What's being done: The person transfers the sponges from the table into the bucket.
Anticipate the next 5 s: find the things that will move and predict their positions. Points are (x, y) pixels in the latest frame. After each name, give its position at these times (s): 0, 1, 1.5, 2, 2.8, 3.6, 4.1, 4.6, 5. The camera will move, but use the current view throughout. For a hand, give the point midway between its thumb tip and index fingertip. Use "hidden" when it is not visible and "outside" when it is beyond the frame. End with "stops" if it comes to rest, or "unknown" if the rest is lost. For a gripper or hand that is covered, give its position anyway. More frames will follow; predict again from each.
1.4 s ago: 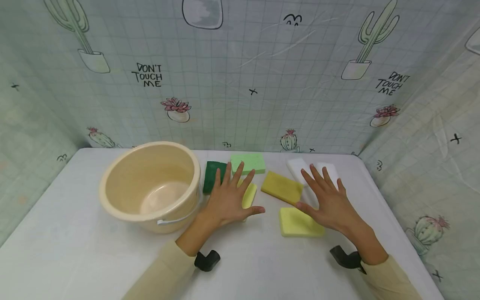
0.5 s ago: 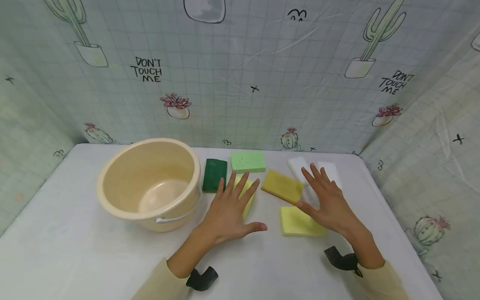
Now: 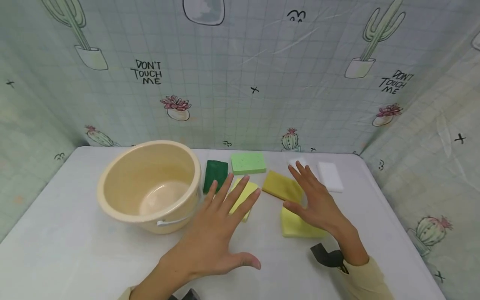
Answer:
light green sponge: (248, 163) (248, 163) (248, 163) (248, 163) (247, 163) (245, 161) (236, 152) (212, 142) (182, 149)
left hand: (259, 229) (141, 177) (108, 160) (105, 167) (113, 171) stops
right hand: (286, 186) (252, 162) (248, 155) (254, 160) (256, 164) (254, 162) (248, 156) (228, 148) (200, 153)

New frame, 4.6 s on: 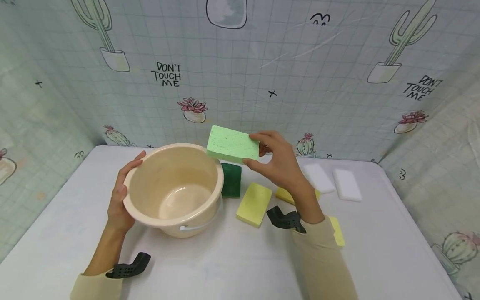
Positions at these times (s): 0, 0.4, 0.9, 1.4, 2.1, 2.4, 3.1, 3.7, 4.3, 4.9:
light green sponge: (233, 145) (205, 151) (179, 167) (168, 180) (164, 181) (186, 202) stops
right hand: (246, 151) (218, 155) (192, 167) (182, 178) (177, 180) (175, 183) (204, 173) (245, 179) (260, 191) (261, 200)

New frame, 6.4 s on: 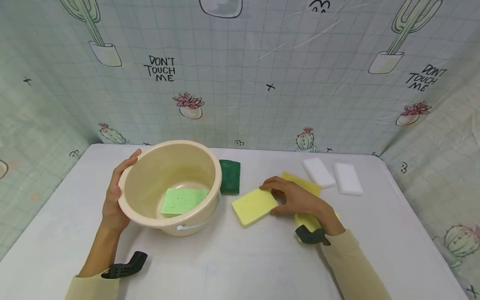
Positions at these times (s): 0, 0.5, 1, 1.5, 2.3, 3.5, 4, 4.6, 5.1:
pale yellow sponge: (255, 206) (255, 203) (259, 193) (253, 186) (223, 168) (171, 173) (165, 177) (161, 179) (187, 200)
right hand: (264, 202) (266, 200) (272, 193) (269, 187) (240, 170) (185, 173) (179, 177) (175, 179) (181, 172)

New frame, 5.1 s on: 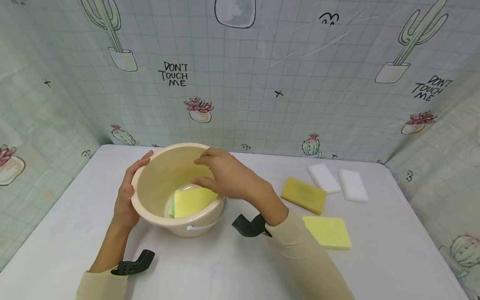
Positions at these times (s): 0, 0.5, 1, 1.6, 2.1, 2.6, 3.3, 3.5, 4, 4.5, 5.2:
dark green scouring sponge: (240, 173) (240, 173) (240, 173) (240, 173) (240, 173) (247, 178) (249, 178) (251, 180) (253, 184) (256, 191) (255, 195)
right hand: (192, 173) (217, 166) (240, 166) (243, 172) (238, 172) (234, 174) (233, 174) (236, 175) (242, 178) (248, 189) (253, 196)

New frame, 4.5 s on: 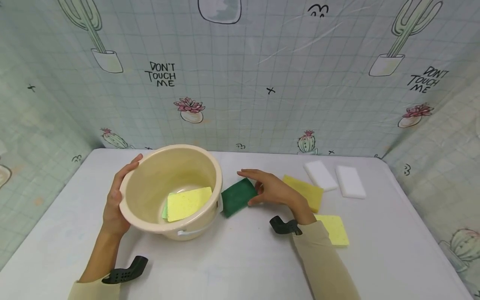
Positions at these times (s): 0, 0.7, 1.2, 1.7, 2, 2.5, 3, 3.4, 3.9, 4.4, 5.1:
dark green scouring sponge: (239, 197) (239, 200) (239, 201) (238, 201) (241, 195) (252, 181) (249, 175) (220, 175) (187, 183) (174, 197) (179, 191)
right hand: (242, 189) (248, 196) (248, 198) (248, 199) (253, 194) (266, 183) (264, 178) (237, 175) (204, 178) (190, 187) (186, 184)

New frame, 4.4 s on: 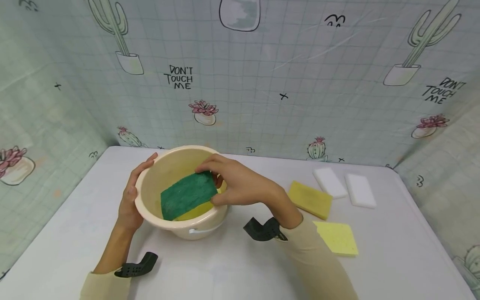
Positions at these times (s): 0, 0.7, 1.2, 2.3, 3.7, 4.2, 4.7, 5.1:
right hand: (203, 186) (200, 184) (196, 185) (186, 190) (229, 170) (271, 173) (305, 187) (320, 204)

